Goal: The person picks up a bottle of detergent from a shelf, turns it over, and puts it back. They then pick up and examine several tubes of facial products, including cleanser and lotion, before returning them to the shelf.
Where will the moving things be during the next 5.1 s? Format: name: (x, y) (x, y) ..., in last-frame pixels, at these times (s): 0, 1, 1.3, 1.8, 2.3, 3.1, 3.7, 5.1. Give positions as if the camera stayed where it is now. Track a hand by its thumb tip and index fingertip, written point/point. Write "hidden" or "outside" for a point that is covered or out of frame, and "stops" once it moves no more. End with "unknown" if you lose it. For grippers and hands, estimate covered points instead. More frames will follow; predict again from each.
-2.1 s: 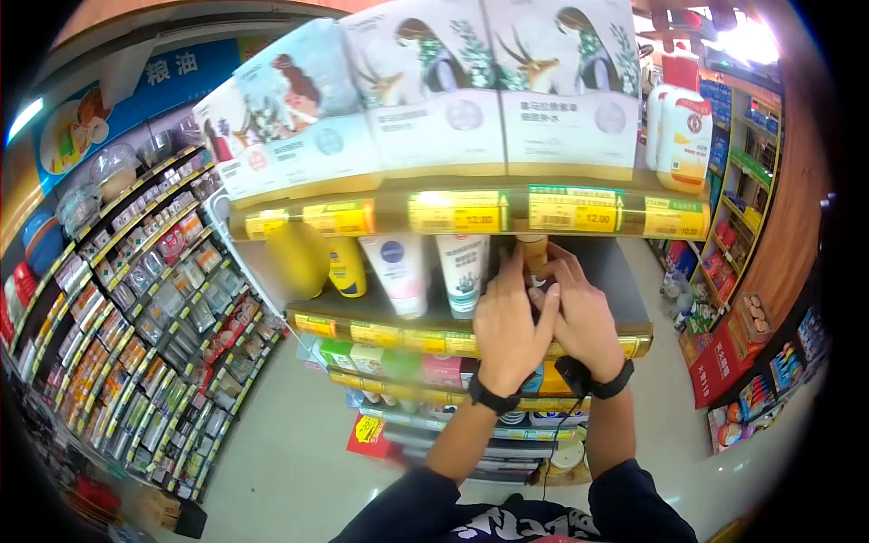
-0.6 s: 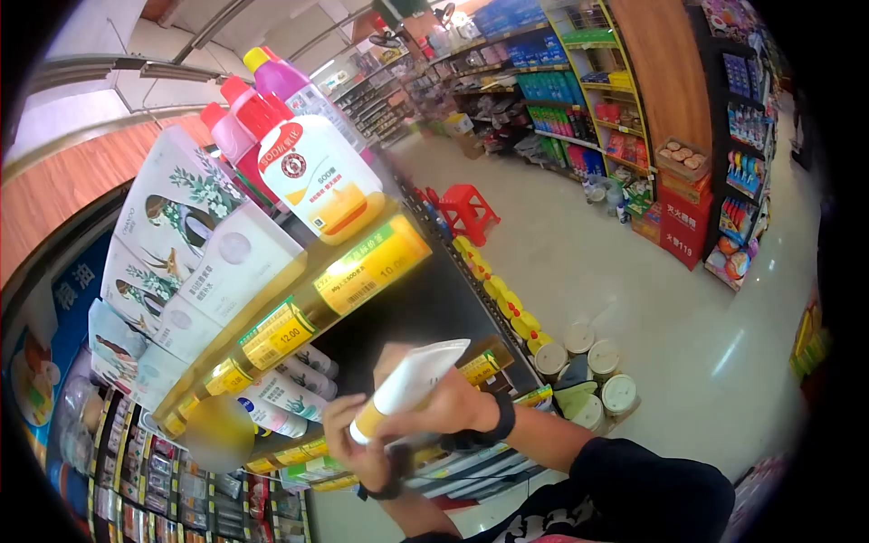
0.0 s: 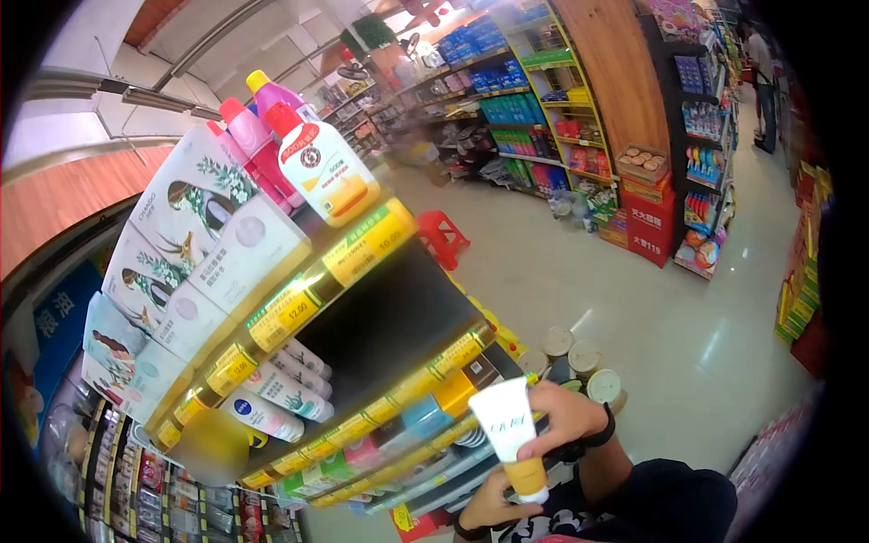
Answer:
white and gold Olay tube: (511, 437) (562, 525) (545, 533) outside (705, 527) hidden hidden hidden
left hand: (541, 503)/(543, 479) outside outside outside unknown
right hand: (517, 458)/(504, 429) outside outside outside unknown

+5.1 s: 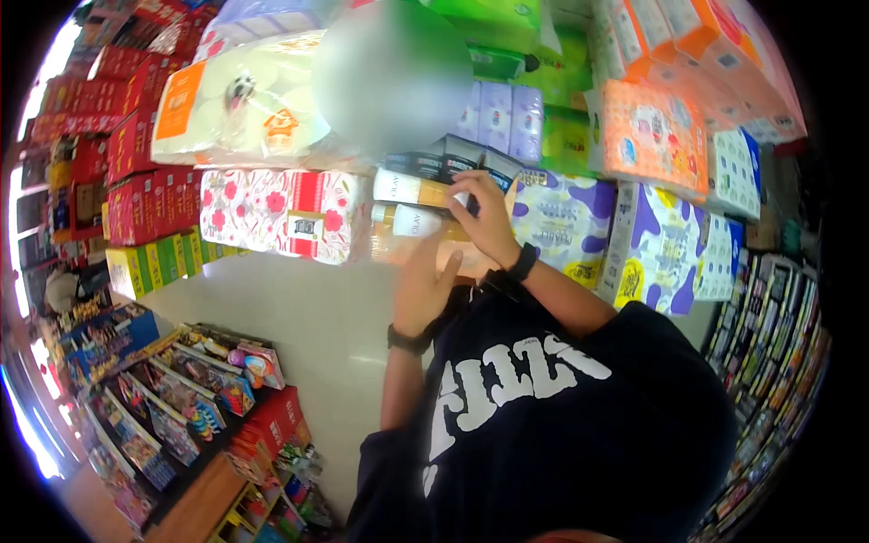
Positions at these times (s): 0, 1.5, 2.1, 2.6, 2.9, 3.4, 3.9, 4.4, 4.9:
left hand: (459, 258)/(445, 228) (492, 431)/(475, 418) (535, 486)/(523, 477) outside outside outside outside outside outside
right hand: (454, 201)/(455, 191) (455, 420)/(458, 416) (507, 495)/(510, 492) (536, 537)/(536, 534) outside outside outside outside outside

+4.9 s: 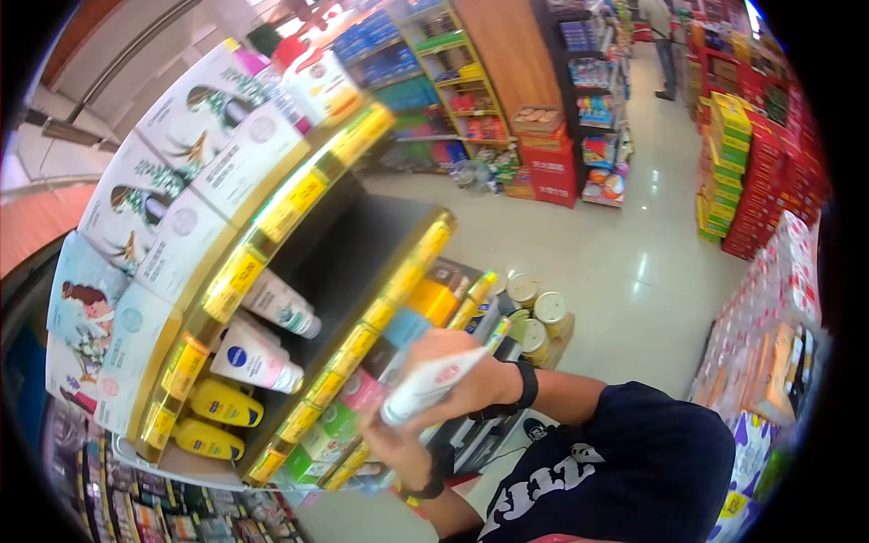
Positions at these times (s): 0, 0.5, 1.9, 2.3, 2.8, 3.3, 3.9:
white tube with green aloe print: (432, 383) (543, 433) (708, 384) (758, 369) (787, 375) (800, 390) hidden
left hand: (410, 423)/(371, 398) (561, 465)/(553, 450) (699, 432)/(700, 418) (756, 405)/(754, 399) (780, 410)/(781, 397) (801, 387)/(798, 387) unknown
right hand: (410, 426)/(411, 382) (552, 449)/(559, 440) (708, 417)/(697, 409) (759, 392)/(750, 388) (789, 396)/(783, 389) unknown

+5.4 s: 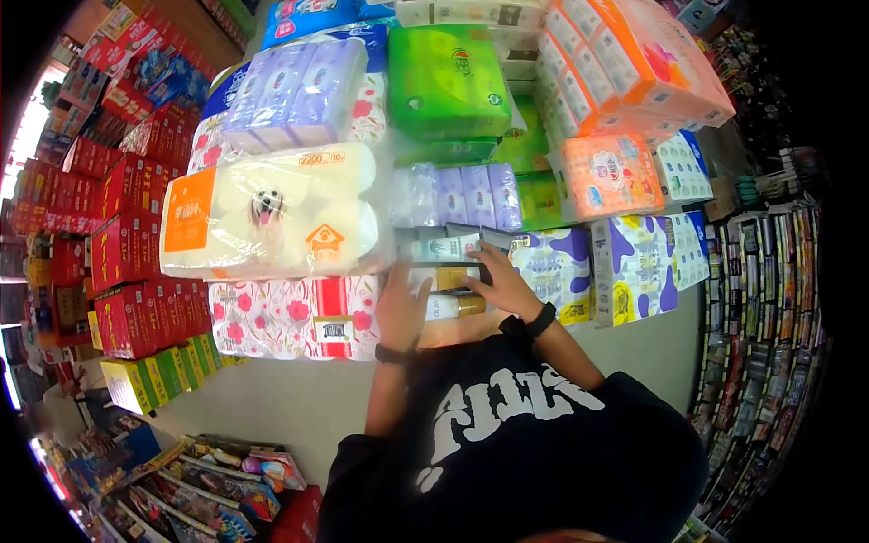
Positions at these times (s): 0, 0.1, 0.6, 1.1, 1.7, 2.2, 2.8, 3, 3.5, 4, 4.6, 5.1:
left hand: (429, 282)/(411, 259) (430, 288)/(411, 265) (481, 323)/(459, 305) (556, 372)/(536, 367) (586, 415)/(564, 413) (617, 445)/(601, 447) (640, 472)/(629, 475) (650, 498)/(641, 501) outside unknown
right hand: (468, 283)/(471, 254) (471, 286)/(473, 257) (514, 305)/(510, 279) (554, 346)/(541, 331) (562, 401)/(548, 395) (598, 443)/(586, 439) (618, 509)/(607, 509) (636, 518)/(627, 519) outside unknown

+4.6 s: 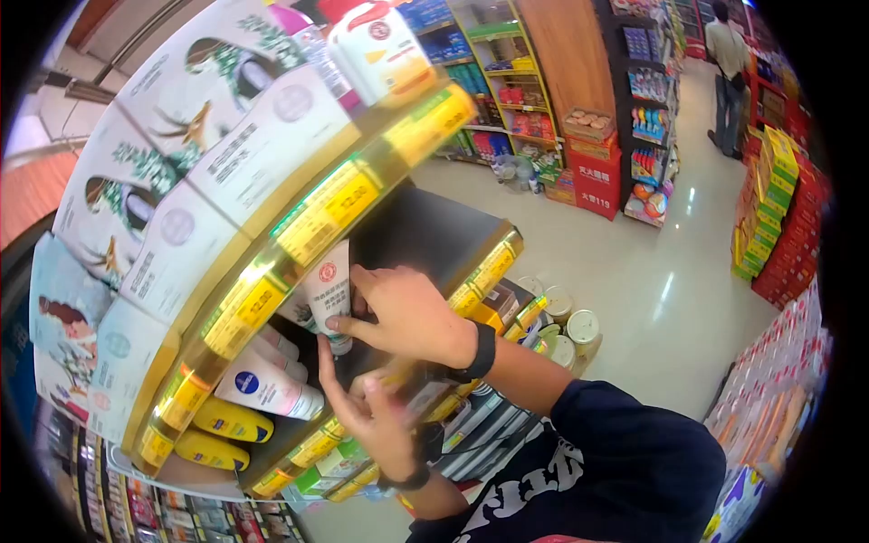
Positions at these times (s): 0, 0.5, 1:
white tube with green aloe print: (330, 295) (346, 317) (582, 354)
left hand: (373, 372)/(319, 345) (412, 357)/(355, 327) (559, 428)/(542, 390)
right hand: (340, 324)/(358, 294) (402, 332)/(409, 296) (616, 406)/(614, 345)

